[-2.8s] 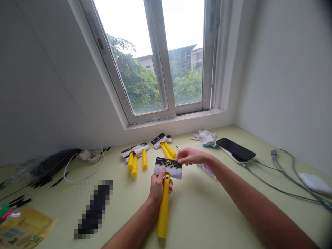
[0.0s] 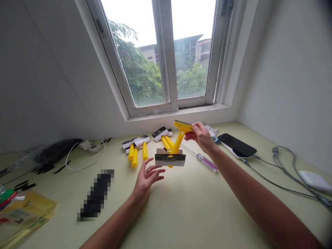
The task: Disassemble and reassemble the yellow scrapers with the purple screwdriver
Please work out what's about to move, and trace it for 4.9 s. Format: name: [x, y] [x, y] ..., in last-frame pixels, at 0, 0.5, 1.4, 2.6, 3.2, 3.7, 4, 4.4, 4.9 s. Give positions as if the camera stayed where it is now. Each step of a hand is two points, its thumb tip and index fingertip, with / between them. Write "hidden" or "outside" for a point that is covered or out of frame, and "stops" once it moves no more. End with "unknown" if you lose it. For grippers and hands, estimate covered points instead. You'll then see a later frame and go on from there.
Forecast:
yellow scraper: [177, 144] [171, 156] [169, 157] [178, 161] [167, 184] [163, 192] [165, 196] stops
black and white cardboard sleeve: [170, 159] [170, 171] [172, 179] [134, 176] stops
purple screwdriver: [200, 157] [200, 157] [200, 157] [200, 157] [200, 157] [203, 147] [190, 147] [189, 151] [186, 152]
left hand: [160, 171]/[153, 157] [166, 182]/[169, 181] [163, 192]/[172, 185] [129, 176]/[123, 168] [173, 168]/[172, 165] [171, 174]/[171, 177] [175, 181]/[172, 186] [175, 181]/[173, 182] [175, 183]/[174, 175]
right hand: [190, 124]/[192, 127] [180, 132]/[181, 134] [179, 130]/[181, 132] [180, 134]/[182, 137] [186, 149]/[188, 146] [219, 143]/[220, 138] [213, 123]/[210, 126] [200, 131]/[198, 134] [199, 132]/[197, 134]

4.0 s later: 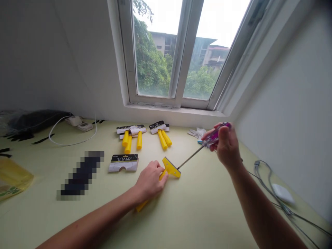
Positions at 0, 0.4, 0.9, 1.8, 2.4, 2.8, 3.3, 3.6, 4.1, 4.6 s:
purple screwdriver: [204, 145] [197, 149] [195, 148] [196, 147] [197, 149] [196, 149] [195, 149] stops
left hand: [168, 174]/[164, 179] [168, 175]/[164, 175] [168, 176]/[166, 169] [168, 176]/[171, 171] stops
right hand: [224, 127]/[217, 130] [207, 132]/[202, 135] [205, 132]/[201, 135] [203, 130]/[203, 134] [197, 138]/[197, 128] [198, 133]/[197, 126] [197, 134]/[198, 129] [196, 138]/[190, 132] [193, 137]/[192, 130] [195, 134]/[193, 128]

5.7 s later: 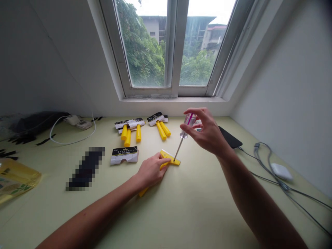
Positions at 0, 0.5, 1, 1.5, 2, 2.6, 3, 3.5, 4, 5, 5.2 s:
left hand: [168, 167]/[172, 161] [167, 167]/[173, 161] [166, 170]/[177, 158] [166, 169]/[177, 155] [169, 166]/[177, 152] [166, 167]/[168, 157] [167, 168]/[174, 161] stops
right hand: [185, 126]/[185, 114] [182, 122]/[186, 111] [185, 121]/[180, 108] [185, 120]/[181, 110] [183, 125]/[182, 115] [186, 125]/[189, 113] [187, 119]/[188, 113] [184, 124]/[180, 119] [188, 127]/[186, 126] [185, 127]/[179, 121] [182, 123]/[180, 120]

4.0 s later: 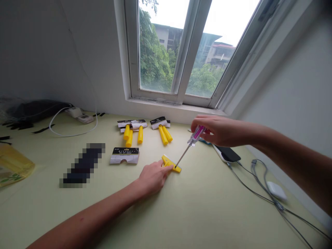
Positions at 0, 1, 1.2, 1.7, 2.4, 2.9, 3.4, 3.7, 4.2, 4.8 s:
purple screwdriver: [190, 145] [190, 145] [189, 145] [194, 148] [194, 148] [195, 151] [194, 146] [195, 147] [195, 140] [185, 139]
right hand: [197, 135]/[195, 134] [195, 135]/[188, 129] [191, 131]/[189, 127] [191, 124]/[190, 125] [196, 132]/[202, 134] [200, 132]/[204, 135] [201, 135]/[198, 133] [203, 134]/[200, 133] [206, 129]/[203, 128] [195, 129]/[191, 128]

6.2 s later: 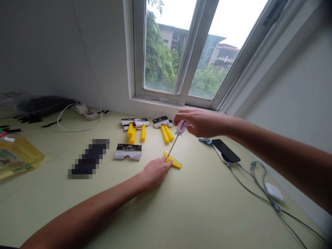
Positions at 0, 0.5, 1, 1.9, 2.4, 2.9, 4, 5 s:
yellow scraper: [158, 174] [158, 174] [158, 174] [158, 173] [158, 173] [157, 174] [156, 173] [153, 163]
purple screwdriver: [176, 138] [179, 137] [182, 137] [183, 137] [178, 135] [180, 137] [203, 138] [207, 155]
small black screw: hidden hidden hidden hidden hidden hidden [174, 143] [177, 157]
left hand: [168, 168]/[171, 165] [168, 167]/[170, 166] [168, 169]/[173, 164] [170, 168]/[173, 163] [169, 167]/[172, 162] [170, 167]/[172, 163] [168, 168]/[171, 163] [160, 159]/[169, 152]
right hand: [183, 129]/[177, 127] [180, 123]/[181, 123] [182, 122]/[183, 120] [181, 118]/[182, 116] [178, 118]/[178, 118] [183, 124]/[174, 117] [224, 133]/[225, 130] [226, 149]/[225, 148]

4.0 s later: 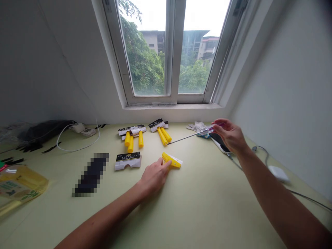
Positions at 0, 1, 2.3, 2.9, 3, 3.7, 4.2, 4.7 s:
yellow scraper: [157, 176] [153, 167] [151, 165] [145, 175] [147, 176] [152, 170] stops
purple screwdriver: [196, 134] [204, 150] [202, 151] [202, 149] [201, 150] [200, 150] [199, 151] [219, 149]
small black screw: [169, 144] [175, 158] [174, 158] [174, 154] [174, 154] [172, 155] [170, 156] hidden
left hand: [168, 170]/[171, 164] [159, 162]/[167, 154] [161, 165]/[165, 155] [154, 166]/[154, 161] [157, 166]/[155, 163] [163, 156]/[161, 153] [167, 156]/[167, 158] [163, 160]/[162, 163]
right hand: [214, 126]/[215, 122] [220, 140]/[220, 140] [219, 141]/[219, 140] [219, 141]/[220, 141] [219, 141]/[219, 141] [218, 142]/[218, 141] [216, 142]/[216, 141] [236, 126]/[234, 128]

